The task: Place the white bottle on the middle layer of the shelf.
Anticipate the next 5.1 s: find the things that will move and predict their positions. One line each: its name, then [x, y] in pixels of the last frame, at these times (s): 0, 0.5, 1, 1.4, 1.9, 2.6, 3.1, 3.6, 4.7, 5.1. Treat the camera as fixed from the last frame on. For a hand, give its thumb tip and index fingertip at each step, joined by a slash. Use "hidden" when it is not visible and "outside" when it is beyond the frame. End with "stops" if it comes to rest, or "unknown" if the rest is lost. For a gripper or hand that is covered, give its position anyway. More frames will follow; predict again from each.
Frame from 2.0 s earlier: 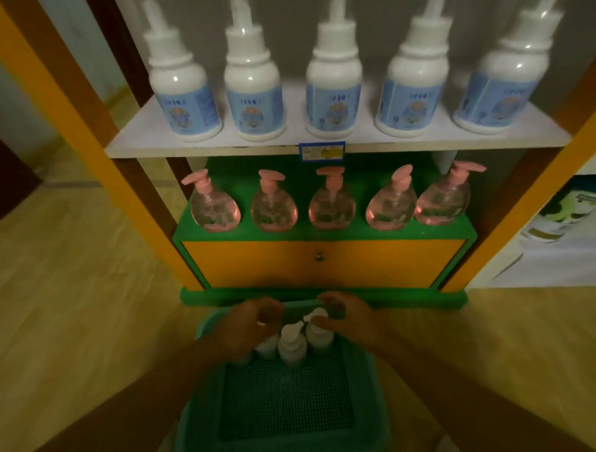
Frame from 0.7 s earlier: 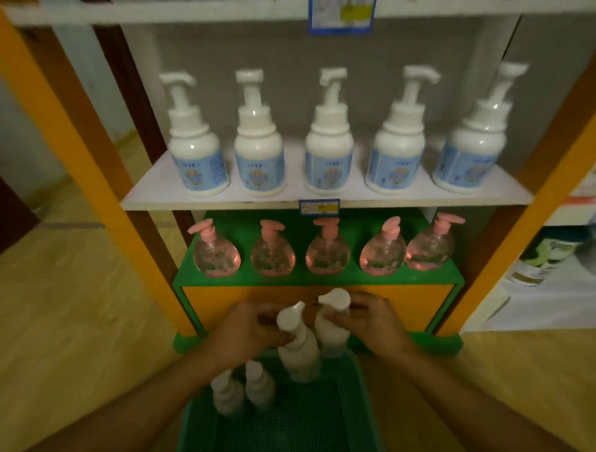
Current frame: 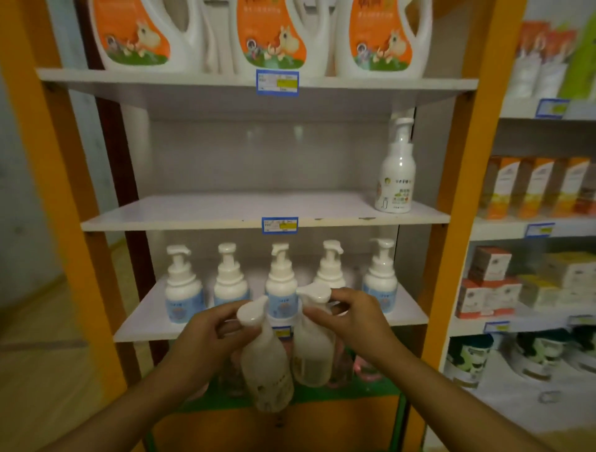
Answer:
white pump bottle with green print: [314, 340] [307, 199] [331, 175] [329, 176] [336, 175] [339, 175] [340, 169] stops
white pump bottle with green print: [264, 359] [224, 320] [192, 322] [191, 322] [203, 320] [225, 319] [223, 309] [247, 249] [279, 173] [282, 173]
left hand: [255, 329]/[263, 306] [219, 268]/[229, 250] [199, 278]/[210, 258] [200, 281]/[203, 265] [207, 284]/[214, 262] [225, 284]/[232, 263] [216, 257]/[225, 232] [238, 191]/[247, 166] [189, 279]/[204, 273] [197, 293]/[213, 286]
right hand: [308, 309]/[308, 299] [302, 151]/[308, 158] [319, 128]/[329, 140] [304, 174]/[327, 165] [323, 186]/[352, 151] [327, 181]/[355, 167] [334, 167]/[369, 148] [236, 259]/[243, 225] [267, 167]/[289, 154] [272, 178]/[303, 158]

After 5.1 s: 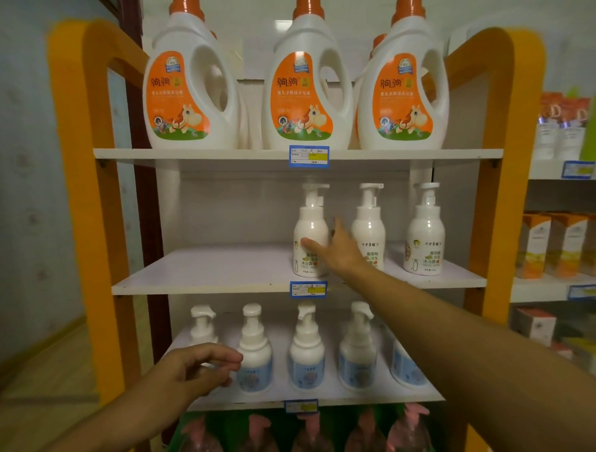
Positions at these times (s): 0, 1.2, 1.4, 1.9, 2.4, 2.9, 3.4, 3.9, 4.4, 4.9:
white pump bottle with green print: hidden outside outside outside outside [261, 312] [248, 234] [257, 237] stops
white pump bottle with green print: hidden outside outside outside outside [177, 427] [155, 436] [157, 447] [180, 445] outside
left hand: [227, 370]/[243, 362] outside outside outside outside [187, 354]/[191, 337] [175, 382]/[172, 364] [183, 408]/[171, 391] [196, 412]/[194, 385] [179, 402]/[185, 388]
right hand: [301, 239]/[329, 218] outside outside outside outside [255, 278]/[257, 267] [235, 195]/[245, 191] [247, 202]/[255, 202] [243, 248]/[265, 231] [242, 247]/[278, 220]

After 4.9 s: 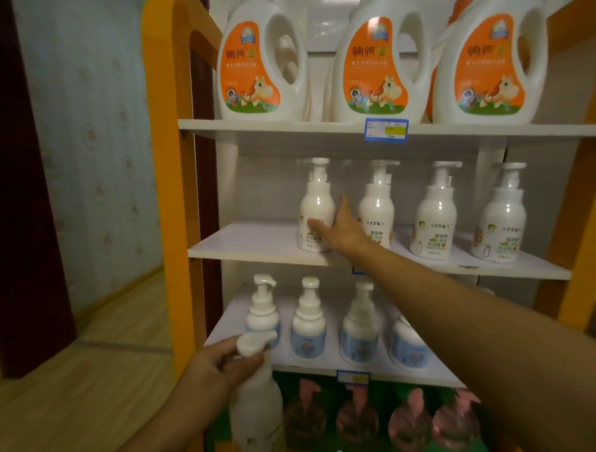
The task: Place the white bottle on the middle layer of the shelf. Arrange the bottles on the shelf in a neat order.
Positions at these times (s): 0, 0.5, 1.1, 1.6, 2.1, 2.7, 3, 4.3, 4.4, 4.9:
white pump bottle with green print: [256, 401] [225, 340] [252, 296] [261, 205] [258, 207] [262, 205] [262, 205] [266, 205] [267, 207] [272, 203]
left hand: [260, 353]/[267, 341] [232, 261]/[252, 262] [228, 247]/[242, 229] [205, 335]/[223, 333] [194, 362]/[209, 356] [181, 321]/[199, 315] [229, 228]/[240, 214] [248, 231]/[245, 209] [245, 233]/[244, 209] [238, 309]/[246, 295]
right hand: [307, 218]/[341, 193] [251, 321]/[265, 279] [244, 305]/[262, 262] [242, 199]/[270, 192] [238, 200]/[269, 197] [261, 218]/[281, 198] [281, 222]/[280, 210] [274, 240]/[277, 218] [274, 242]/[277, 218] [281, 307]/[275, 302]

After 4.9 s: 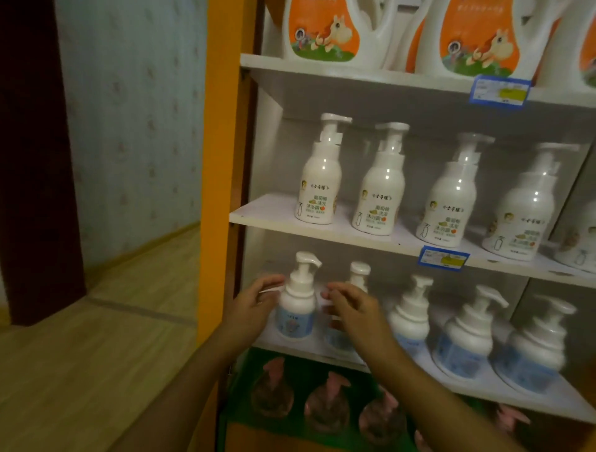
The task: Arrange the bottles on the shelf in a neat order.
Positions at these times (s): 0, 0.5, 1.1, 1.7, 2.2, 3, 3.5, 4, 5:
left hand: [278, 289]/[287, 274] [272, 333]/[281, 299] [256, 364]/[266, 372] [268, 403]/[277, 377] [268, 408]/[280, 375] [328, 381]/[337, 382] [377, 222]/[375, 184] [356, 231]/[368, 203] [331, 341]/[337, 308]
right hand: [330, 293]/[322, 287] [305, 332]/[307, 298] [304, 394]/[293, 372] [282, 405]/[281, 382] [288, 411]/[287, 379] [328, 352]/[316, 341] [396, 218]/[400, 187] [397, 231]/[393, 200] [368, 345]/[370, 313]

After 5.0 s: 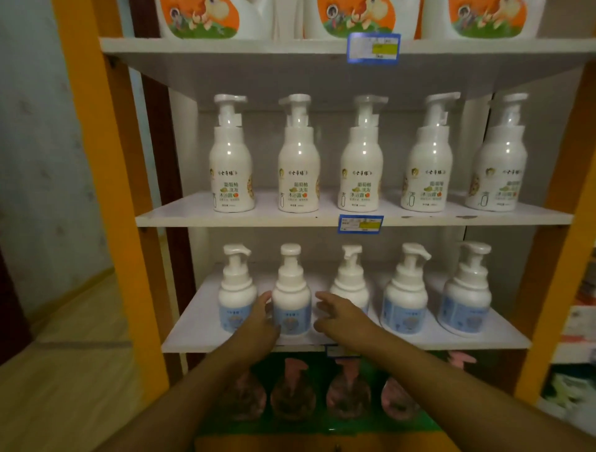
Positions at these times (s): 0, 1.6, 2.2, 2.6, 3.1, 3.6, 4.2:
left hand: [276, 328]/[279, 295] [288, 408]/[291, 380] [279, 403]/[292, 387] [311, 253]/[334, 230] [360, 213]/[357, 171] [355, 212]/[360, 181] [345, 254]/[364, 210]
right hand: [312, 324]/[313, 292] [305, 412]/[295, 383] [332, 388]/[322, 368] [389, 254]/[377, 243] [386, 193]/[393, 164] [383, 202]/[376, 173] [411, 209]/[405, 187]

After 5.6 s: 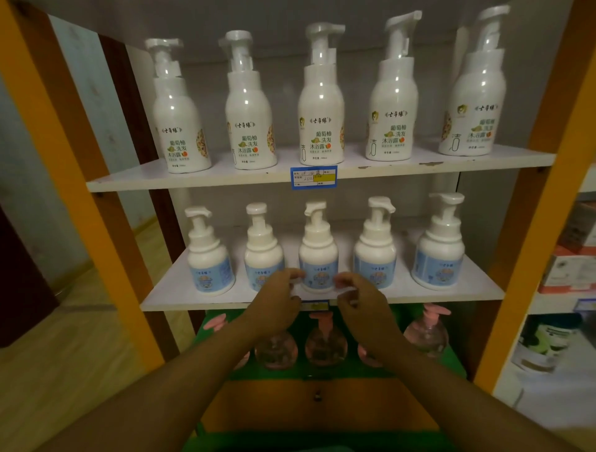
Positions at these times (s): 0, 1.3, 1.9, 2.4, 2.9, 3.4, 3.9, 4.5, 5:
left hand: [296, 297]/[303, 271] [319, 362]/[326, 342] unknown
right hand: [341, 296]/[335, 278] [333, 353]/[330, 338] unknown

